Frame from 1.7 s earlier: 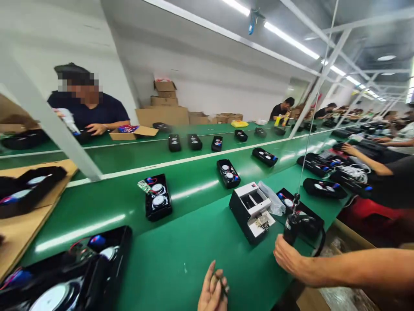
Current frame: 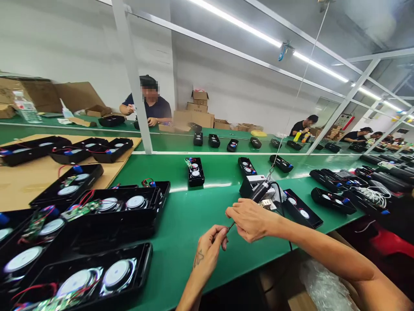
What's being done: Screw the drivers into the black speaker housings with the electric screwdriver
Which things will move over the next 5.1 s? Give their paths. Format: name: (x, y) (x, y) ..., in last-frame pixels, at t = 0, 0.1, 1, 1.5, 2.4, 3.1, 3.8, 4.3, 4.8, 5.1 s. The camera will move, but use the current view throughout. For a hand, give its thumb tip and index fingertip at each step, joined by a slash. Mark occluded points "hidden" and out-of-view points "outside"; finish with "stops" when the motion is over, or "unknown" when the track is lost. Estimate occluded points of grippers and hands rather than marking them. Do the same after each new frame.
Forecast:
black electric screwdriver: (252, 200) (253, 199) (244, 196) (246, 196) (253, 190) (273, 195) stops
black speaker housing with two drivers: (195, 172) (195, 172) (195, 172) (195, 172) (195, 172) (208, 179) (222, 229) stops
left hand: (226, 227)/(228, 238) (227, 224)/(228, 237) (216, 217)/(220, 229) (224, 221)/(226, 229) (231, 217)/(233, 221) (205, 192)/(209, 187) (205, 256)/(217, 253) (210, 250)/(212, 242) (210, 250)/(213, 244) (211, 250)/(212, 246)
right hand: (239, 226)/(232, 220) (239, 224)/(233, 219) (230, 217)/(224, 215) (233, 219)/(226, 216) (242, 216)/(233, 207) (236, 211)/(231, 202) (231, 218)/(219, 217) (224, 248)/(222, 249) (223, 245)/(222, 249) (224, 249)/(222, 252)

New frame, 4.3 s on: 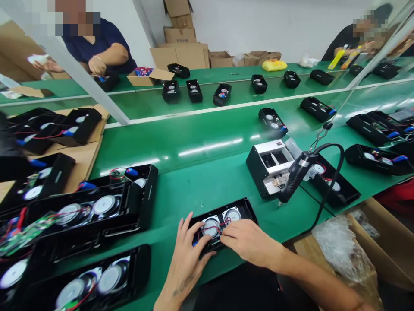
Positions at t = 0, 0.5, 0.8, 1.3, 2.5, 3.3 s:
black electric screwdriver: (295, 178) (295, 178) (295, 178) (295, 178) (295, 178) (312, 189)
black speaker housing with two drivers: (222, 224) (222, 225) (223, 225) (224, 220) (225, 207) (224, 219)
left hand: (211, 243)/(211, 237) (210, 243)/(212, 239) (211, 243)/(212, 241) (215, 239)/(215, 237) (219, 222)/(207, 222) (218, 232)/(219, 234)
right hand: (225, 243)/(224, 243) (225, 240)/(223, 243) (226, 242)/(225, 245) (229, 240)/(220, 238) (223, 221)/(216, 216) (287, 181)/(295, 178)

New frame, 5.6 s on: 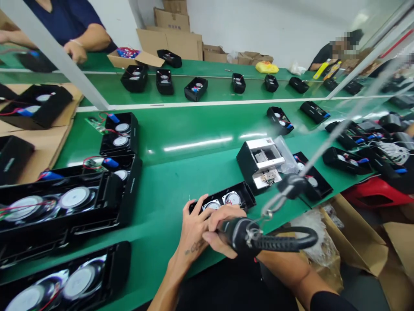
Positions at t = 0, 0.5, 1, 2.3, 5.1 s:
black electric screwdriver: (238, 233) (314, 166) (312, 171) (284, 164) (285, 174)
black speaker housing with two drivers: (222, 205) (246, 202) (242, 201) (251, 204) (215, 121)
black speaker housing with two drivers: (120, 135) (120, 135) (120, 135) (120, 135) (153, 125)
left hand: (212, 220)/(221, 218) (224, 223)/(222, 217) (231, 216)/(230, 212) (232, 217)/(231, 211) (185, 137)/(177, 131)
right hand: (202, 239)/(212, 236) (294, 154)/(299, 160) (284, 173)/(295, 163) (269, 175)/(273, 167) unknown

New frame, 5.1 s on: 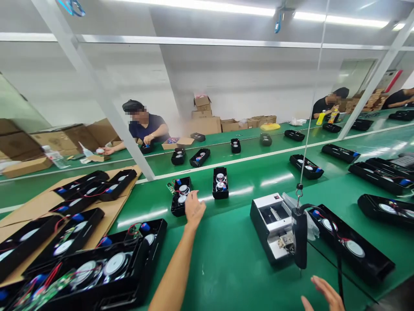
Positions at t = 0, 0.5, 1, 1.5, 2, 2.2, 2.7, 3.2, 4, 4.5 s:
black electric screwdriver: (300, 237) (300, 237) (300, 237) (300, 237) (300, 237) (300, 237) (300, 237) (300, 237) (300, 237) (300, 226)
black speaker housing with two drivers: (182, 196) (196, 242) outside (217, 301) (215, 297) (209, 295) (214, 293) (216, 290) (222, 304) (232, 294)
left hand: (206, 196)/(200, 192) (211, 256)/(213, 246) outside outside outside outside outside outside (224, 310)/(214, 303) outside

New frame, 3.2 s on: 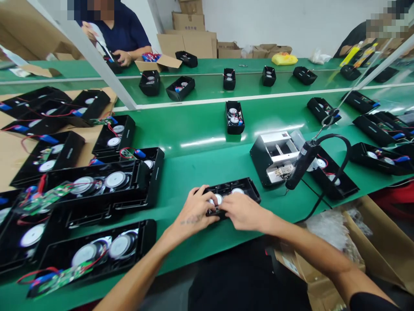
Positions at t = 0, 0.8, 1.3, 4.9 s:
black electric screwdriver: (301, 165) (301, 165) (299, 160) (295, 184)
left hand: (217, 219)/(216, 214) (220, 212)/(213, 208) (218, 218)/(221, 219) (222, 210)/(222, 212)
right hand: (227, 215)/(220, 211) (224, 207)/(217, 203) (291, 167)/(299, 161) (261, 189)/(267, 171)

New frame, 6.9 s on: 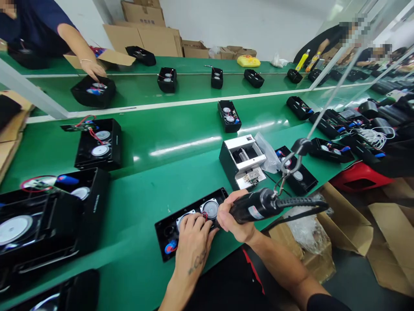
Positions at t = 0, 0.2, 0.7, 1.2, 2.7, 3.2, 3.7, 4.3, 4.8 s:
black electric screwdriver: (251, 207) (258, 205) (300, 190) (308, 168) (257, 203) (261, 199) (264, 195) (243, 183) (306, 150)
black speaker housing with two drivers: (196, 223) (196, 222) (196, 221) (193, 220) (195, 221) (195, 222) (195, 221) (195, 221) (187, 196)
left hand: (213, 226)/(212, 225) (214, 225)/(211, 224) (211, 224)/(212, 222) (207, 223)/(213, 220) (213, 225)/(213, 224) (212, 228)/(214, 225) (210, 227)/(210, 222) (169, 217)/(168, 208) (163, 199)/(165, 199)
right hand: (220, 213)/(229, 202) (226, 210)/(236, 200) (269, 184)/(279, 183) (281, 164)/(289, 159) (226, 209)/(234, 192) unknown

